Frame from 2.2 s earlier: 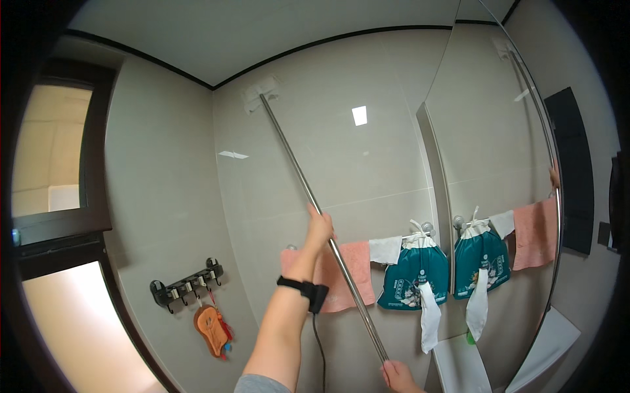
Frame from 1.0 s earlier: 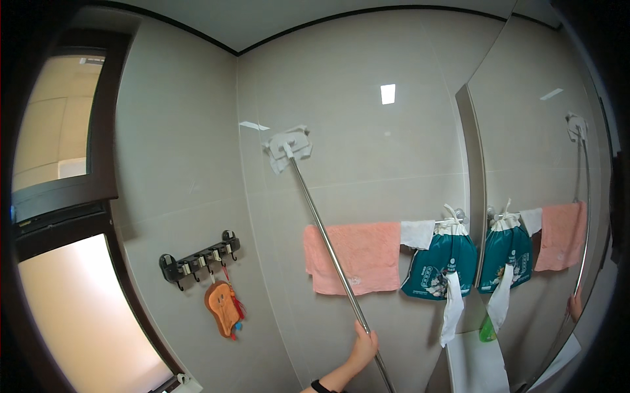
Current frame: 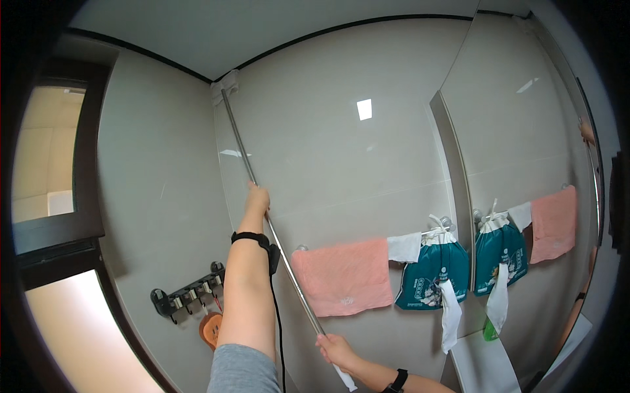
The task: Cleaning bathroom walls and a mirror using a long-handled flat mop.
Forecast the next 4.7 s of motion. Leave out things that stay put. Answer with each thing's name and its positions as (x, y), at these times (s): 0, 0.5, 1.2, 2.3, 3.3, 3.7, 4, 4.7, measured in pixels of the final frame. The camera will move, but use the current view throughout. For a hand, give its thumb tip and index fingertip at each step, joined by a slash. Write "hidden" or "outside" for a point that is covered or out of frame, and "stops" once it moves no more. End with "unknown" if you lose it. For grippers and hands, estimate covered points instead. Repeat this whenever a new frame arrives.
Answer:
long-handled flat mop: (273, 231) (282, 255) (329, 334) (323, 289) (388, 375) (374, 374) (354, 355) outside
left hand: (261, 189)/(252, 182) (273, 223)/(261, 217) (344, 338)/(327, 331) (316, 264)/(302, 261) (408, 386)/(396, 385) (390, 379)/(379, 378) (364, 350)/(355, 350) outside
right hand: (321, 334)/(318, 344) (343, 366)/(342, 375) outside outside unknown

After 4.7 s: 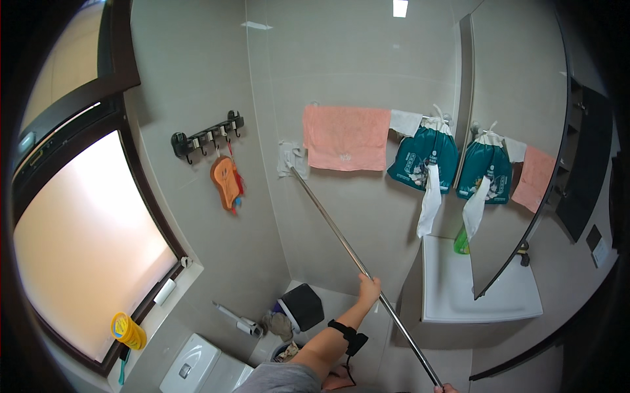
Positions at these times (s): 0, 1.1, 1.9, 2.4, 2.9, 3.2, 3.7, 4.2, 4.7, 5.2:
long-handled flat mop: (360, 264) (403, 265) (351, 232) (367, 248) (397, 280) (370, 273) (343, 258) (363, 253) (420, 275) (437, 296)
left hand: (376, 273)/(367, 272) (428, 296)/(417, 296) (363, 241)/(356, 236) (383, 258)/(374, 255) (424, 305)/(416, 304) (386, 281)/(379, 275) (354, 256)/(348, 256) (368, 250)/(363, 251) (437, 291)/(428, 289) (452, 322)/(445, 316)
right hand: (439, 388)/(442, 389) outside (433, 358)/(434, 360) (454, 370)/(457, 371) outside (455, 384)/(458, 386) (422, 356)/(428, 359) (432, 353)/(441, 361) outside outside

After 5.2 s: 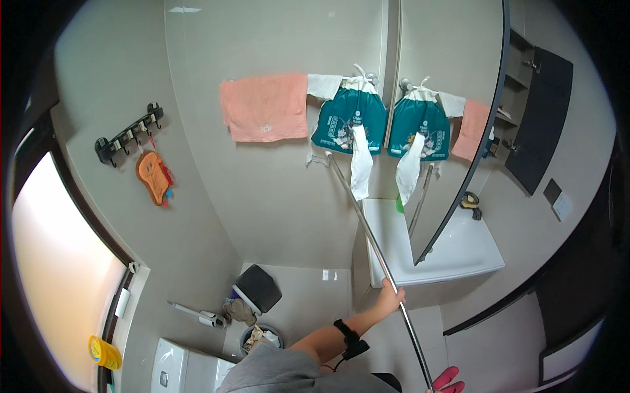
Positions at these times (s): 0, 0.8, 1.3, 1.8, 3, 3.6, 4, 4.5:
long-handled flat mop: (381, 259) (342, 226) (324, 204) (345, 209) (386, 270) (347, 256) (304, 246) (294, 246)
left hand: (401, 285)/(393, 280) (364, 246)/(355, 241) (346, 222)/(337, 217) (366, 232)/(357, 231) (405, 289)/(398, 285) (349, 251)/(345, 251) (299, 233)/(294, 234) (287, 233)/(282, 232)
right hand: (430, 392)/(431, 392) (413, 356)/(415, 360) (403, 337)/(404, 340) (410, 353)/(410, 355) (448, 388)/outside (431, 342)/(441, 349) (385, 311)/(397, 318) (364, 300)/(377, 309)

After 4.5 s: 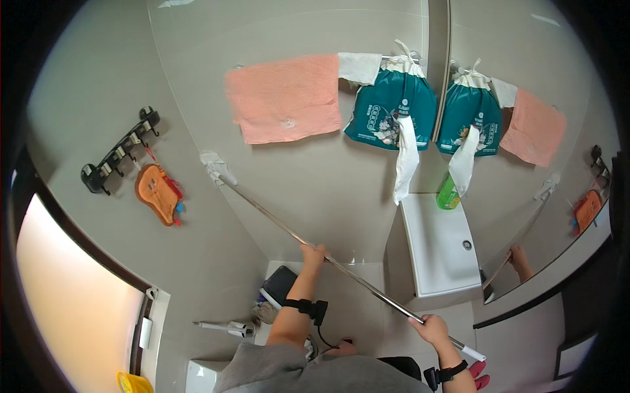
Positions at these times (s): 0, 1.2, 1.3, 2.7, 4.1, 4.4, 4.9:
long-handled flat mop: (333, 260) (446, 303) (448, 304) (393, 295) (386, 309) (414, 316) (431, 313)
left hand: (323, 243)/(316, 242) (458, 323)/(449, 318) (459, 323)/(449, 318) (395, 286)/(392, 290) (394, 307)/(387, 313) (424, 321)/(412, 318) (442, 322)/(431, 319)
right hand: (411, 319)/(423, 326) outside outside (461, 368)/(470, 375) (438, 384)/(445, 391) outside outside

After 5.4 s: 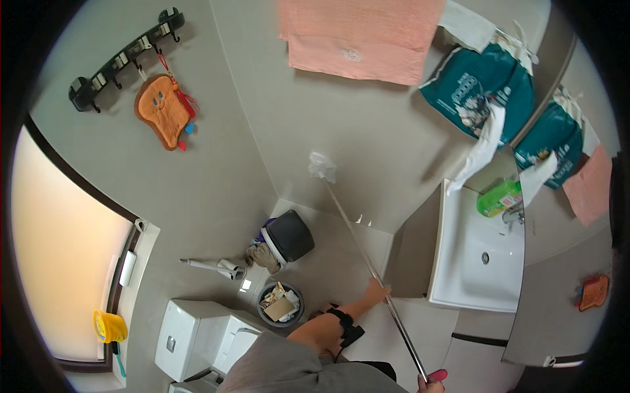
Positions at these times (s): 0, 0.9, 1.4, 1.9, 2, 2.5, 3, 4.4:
long-handled flat mop: (377, 277) (344, 238) (363, 240) (369, 258) (374, 264) (386, 296) (404, 307) (417, 318)
left hand: (388, 284)/(378, 280) (357, 241)/(343, 235) (304, 306)/(296, 300) (352, 318)/(346, 307) (366, 328)/(358, 317) (419, 348)/(416, 339) (442, 344)/(438, 333) (422, 309)/(416, 305)
right hand: (423, 382)/(428, 379) (392, 301)/(402, 303) (408, 296)/(416, 299) (400, 289)/(406, 298) (398, 288)/(404, 297) (393, 304)/(396, 310) (411, 315)/(411, 315) (497, 356)/(501, 344)

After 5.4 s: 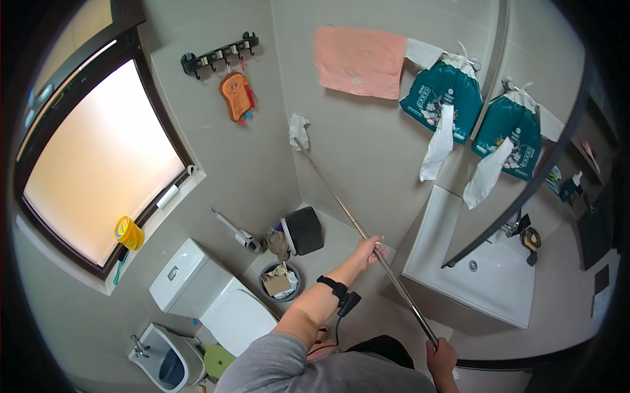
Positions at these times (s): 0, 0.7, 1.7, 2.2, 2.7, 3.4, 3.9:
long-handled flat mop: (371, 244) (345, 229) (383, 252) (410, 263) (381, 261) (361, 244) (358, 238)
left hand: (379, 236)/(377, 239) (356, 222)/(355, 227) (326, 297)/(317, 291) (351, 301)/(343, 295) (371, 276)/(362, 272) (370, 238)/(369, 243) (364, 231)/(362, 234)
right hand: (430, 342)/(436, 345) (397, 320)/(397, 325) (405, 291)/(409, 298) (443, 318)/(446, 325) (439, 330)/(442, 330) (424, 324)/(431, 319) (403, 319)/(411, 325)

